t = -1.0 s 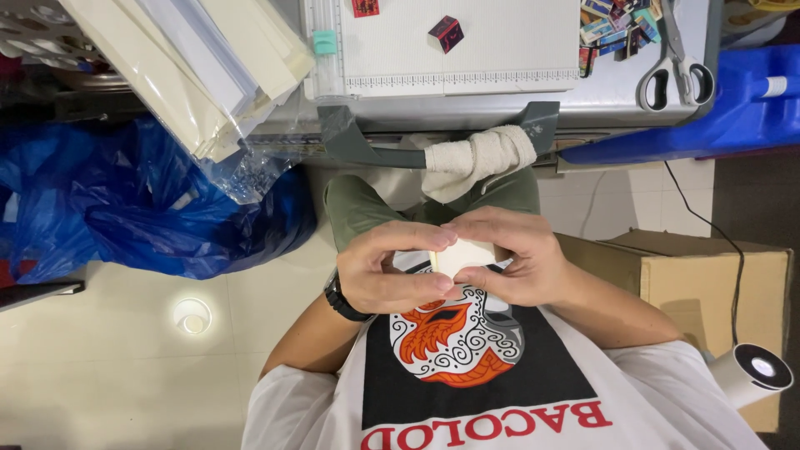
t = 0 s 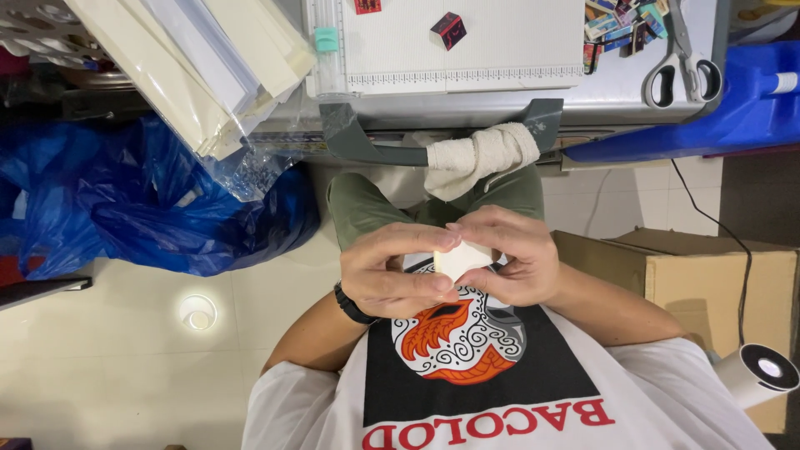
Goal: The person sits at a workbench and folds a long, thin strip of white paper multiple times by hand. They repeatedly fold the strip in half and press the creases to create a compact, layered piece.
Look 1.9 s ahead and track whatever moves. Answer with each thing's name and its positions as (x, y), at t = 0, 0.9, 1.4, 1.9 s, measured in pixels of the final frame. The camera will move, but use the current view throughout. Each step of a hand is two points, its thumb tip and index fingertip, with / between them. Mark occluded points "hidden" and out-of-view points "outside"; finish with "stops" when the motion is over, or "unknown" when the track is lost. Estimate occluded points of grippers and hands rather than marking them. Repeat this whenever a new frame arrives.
folded white paper strip: (461, 260) (455, 240) (449, 232) (449, 223)
left hand: (455, 287)/(449, 287) (455, 265)/(452, 264) (460, 251)/(434, 248) (469, 243)/(443, 231)
right hand: (456, 276)/(451, 233) (456, 267)/(460, 225) (450, 253)/(446, 232) (457, 251)/(452, 225)

